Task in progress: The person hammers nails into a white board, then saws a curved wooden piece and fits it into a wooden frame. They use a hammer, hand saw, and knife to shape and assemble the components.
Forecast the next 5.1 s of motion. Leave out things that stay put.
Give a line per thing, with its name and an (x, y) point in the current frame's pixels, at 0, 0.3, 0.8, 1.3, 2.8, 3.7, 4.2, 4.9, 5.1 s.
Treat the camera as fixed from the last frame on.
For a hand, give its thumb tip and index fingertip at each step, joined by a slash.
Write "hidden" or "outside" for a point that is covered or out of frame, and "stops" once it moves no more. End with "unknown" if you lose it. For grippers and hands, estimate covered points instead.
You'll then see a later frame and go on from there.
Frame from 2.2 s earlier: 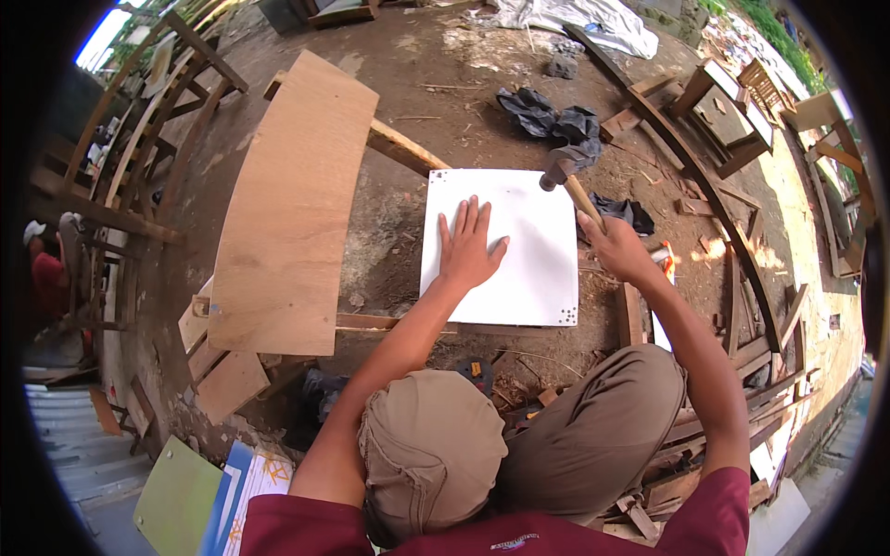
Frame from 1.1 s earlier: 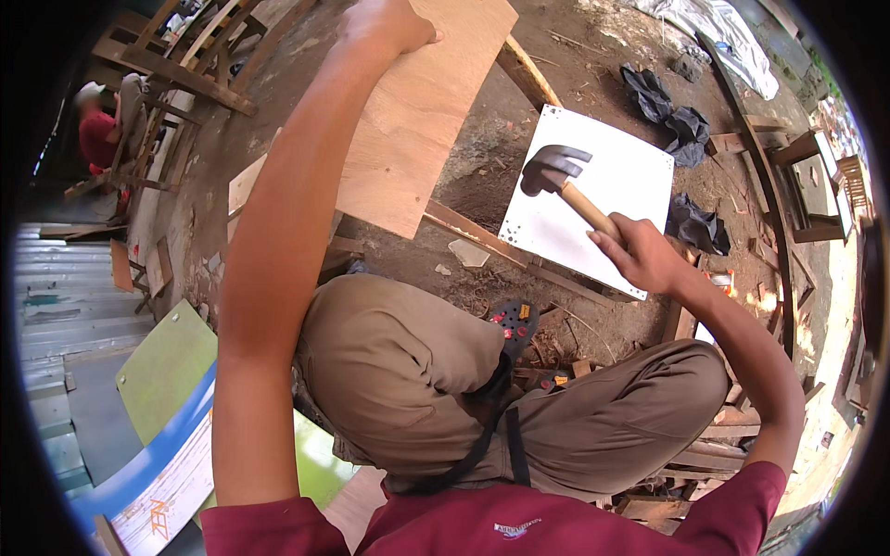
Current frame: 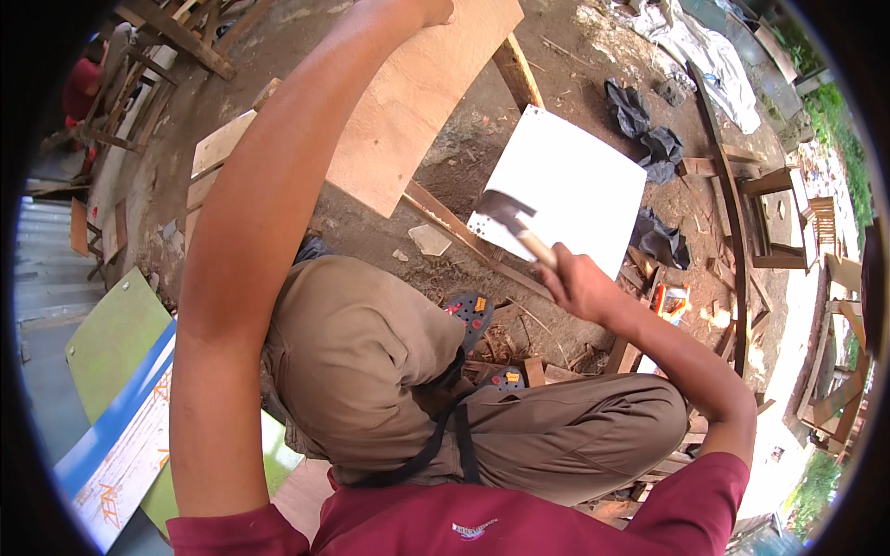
claw hammer with wooden handle: (523, 234) (533, 214) (512, 248) (507, 231) (546, 116) (552, 111) (560, 99) (539, 117) (574, 124)
right hand: (536, 267)/(553, 264) (532, 263)/(550, 260) (527, 277)/(545, 273) (525, 264)/(548, 259) (545, 139)/(553, 170) (547, 125)/(556, 160) (557, 119)/(562, 153) (539, 138)/(554, 166) (577, 141)/(589, 181)

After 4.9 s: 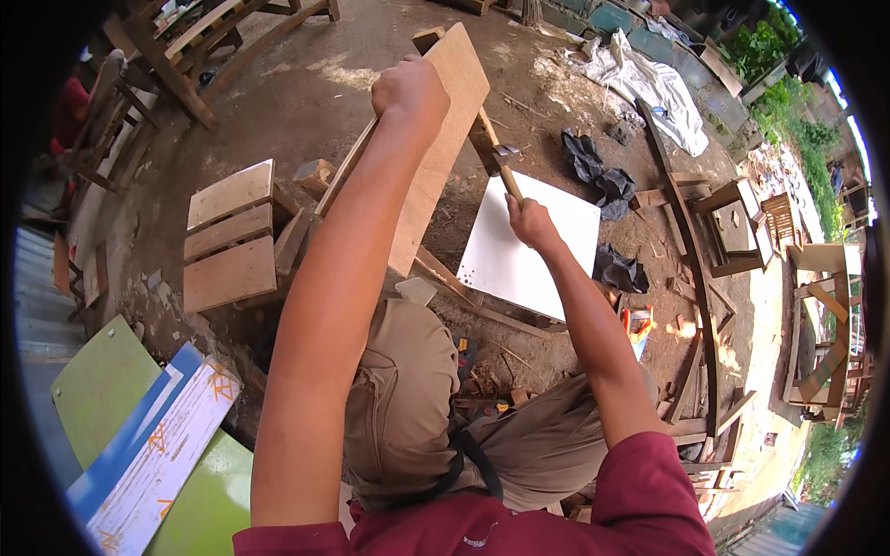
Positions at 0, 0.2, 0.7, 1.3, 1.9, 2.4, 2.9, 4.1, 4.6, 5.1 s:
claw hammer with wooden handle: (508, 177) (542, 180) (624, 298) hidden hidden hidden hidden (594, 356) (594, 356) (588, 347)
left hand: (428, 90)/(403, 71) (420, 90)/(396, 69) (461, 91)/(410, 43) (424, 93)/(383, 65) (425, 94)/(379, 67) (433, 94)/(383, 71) (436, 94)/(393, 69) (526, 244)/(516, 211) (506, 233)/(472, 204) (510, 238)/(498, 201)
right hand: (508, 195)/(522, 218) (542, 195)/(553, 228) (609, 312)/(605, 332) (592, 257)/(595, 264) (574, 264)/(582, 279) (574, 271)/(580, 283) (575, 273)/(582, 286) (583, 348)/(596, 342) (578, 277)/(579, 285) (584, 281)/(575, 290)

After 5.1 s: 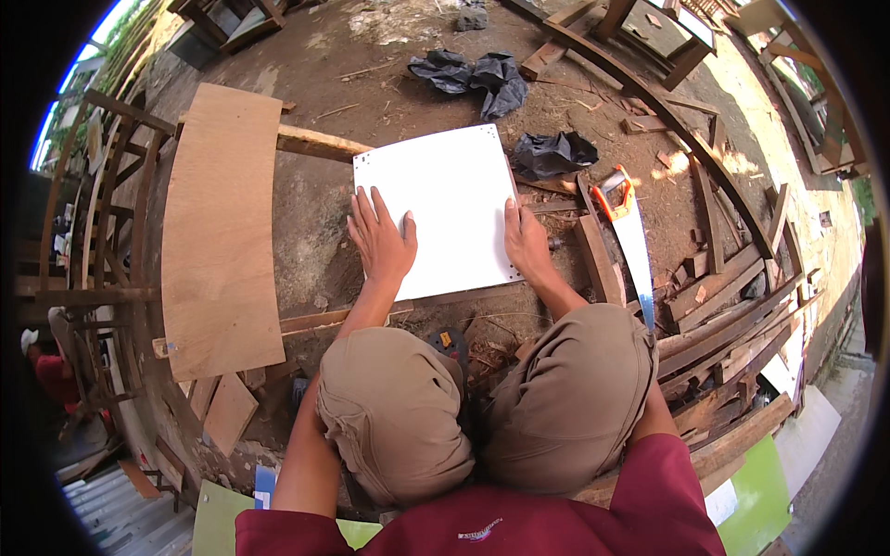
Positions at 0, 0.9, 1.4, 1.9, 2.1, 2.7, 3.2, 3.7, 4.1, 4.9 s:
claw hammer with wooden handle: (547, 286) (554, 258) (562, 306) (628, 351) (691, 265) (645, 265) (700, 232) (696, 230) (689, 208) (669, 190)
left hand: (408, 216)/(371, 193) (492, 156)/(466, 124) (472, 236)/(468, 191) (473, 281)/(467, 247) (466, 269)/(450, 252) (486, 184)/(463, 179) outside/(569, 5) unknown
right hand: (512, 204)/(516, 214) (553, 290)/(569, 295) (550, 326)/(560, 338) (632, 403)/(623, 427) (684, 359)/(660, 397) (608, 323)/(595, 346) (631, 274)/(618, 291) (639, 258)/(630, 268) (653, 231)/(653, 251) (575, 160)/(575, 163)

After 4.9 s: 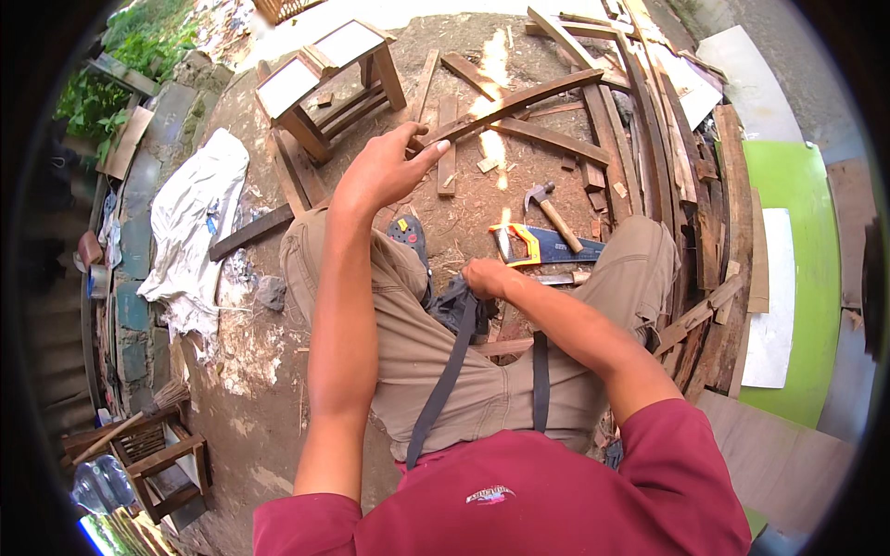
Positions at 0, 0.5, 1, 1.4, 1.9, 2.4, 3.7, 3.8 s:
small black plastic bag: (466, 303) (581, 150) (684, 338) (646, 403) (687, 357) (431, 226) (298, 292) (298, 292)
left hand: (449, 148)/(423, 136) (575, 198)/(577, 129) (685, 275)/(687, 255) (643, 328)/(639, 326) (643, 365)/(705, 291) (390, 277)/(384, 250) (466, 270)/(465, 245) (467, 267)/(468, 245)
right hand: (478, 283)/(477, 280) (615, 160)/(611, 139) (715, 343)/(713, 336) (676, 419)/(670, 424) (708, 379)/(710, 359) (505, 260)/(478, 215) (646, 326)/(663, 307) (649, 329)/(665, 306)

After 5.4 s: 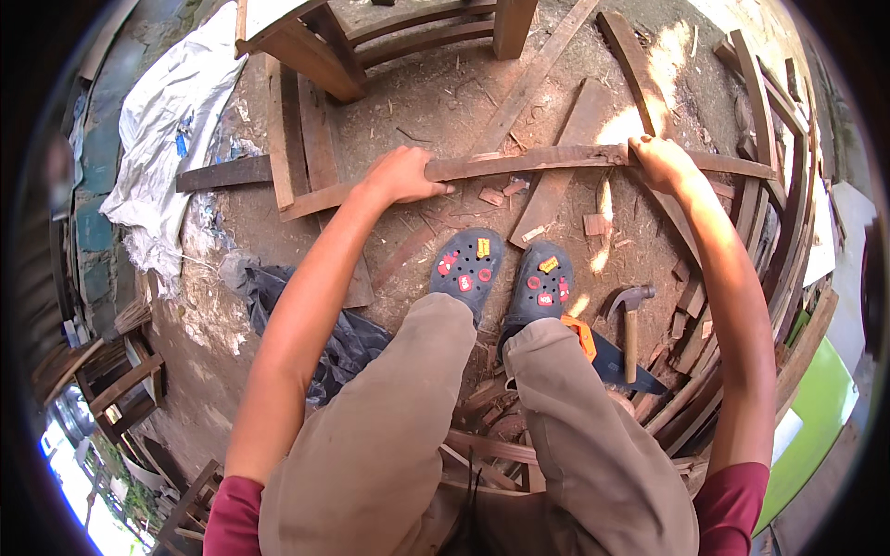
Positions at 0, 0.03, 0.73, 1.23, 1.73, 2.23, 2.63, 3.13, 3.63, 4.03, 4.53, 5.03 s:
long curved wooden beam with end posts: (535, 158) (537, 160) (549, 173) (570, 173) (554, 170) (565, 173) (567, 176) (559, 181) (553, 179) (562, 185) (553, 178) (555, 180)
hand saw with orange handle: (608, 360) (608, 360) (608, 360) (608, 360) (608, 360) (608, 360) (604, 360) (618, 367) (698, 438) (627, 293) (541, 245) (613, 238)
left hand: (448, 195)/(430, 170) (448, 196)/(430, 173) (450, 203)/(428, 169) (458, 207)/(424, 168) (456, 203)/(419, 166) (461, 207)/(424, 168) (464, 210)/(427, 170) (472, 214)/(435, 170) (472, 214)/(439, 169) (469, 216)/(437, 174) (469, 213)/(435, 172) (471, 215)/(449, 176)
right hand: (645, 176)/(637, 151) (644, 173)/(635, 150) (631, 187)/(636, 154) (621, 259)/(641, 236) (602, 401)/(607, 393) (594, 371)/(600, 377) (575, 359)/(566, 364) (616, 376)/(610, 369) (670, 487)/(667, 477) (629, 372)/(635, 355) (566, 309)/(571, 287) (618, 311)/(628, 295)

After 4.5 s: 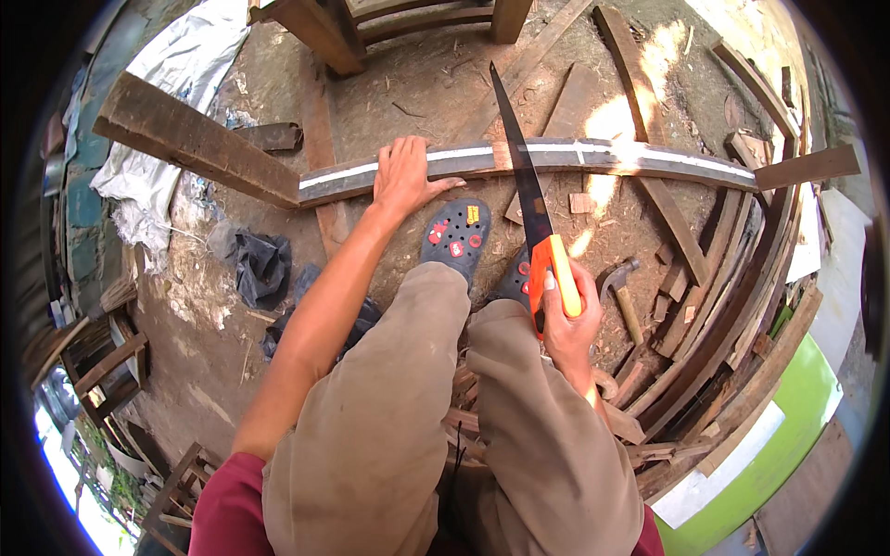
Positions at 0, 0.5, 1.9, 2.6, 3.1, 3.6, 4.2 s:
long curved wooden beam with end posts: (542, 156) (544, 157) (564, 139) (565, 144) stops
hand saw with orange handle: (531, 208) (601, 209) (587, 204) (577, 197) (560, 221) (553, 201) (560, 232)
left hand: (458, 187)/(426, 145) (460, 188)/(440, 150) (478, 161)/(466, 129) (481, 167)/(456, 134) (484, 169)/(459, 127) stops
right hand: (552, 279)/(557, 258) (603, 284)/(613, 270) (597, 282)/(609, 268) (577, 277)/(591, 260) (555, 305)/(573, 289) (551, 275)/(573, 253) (554, 311)/(572, 289)

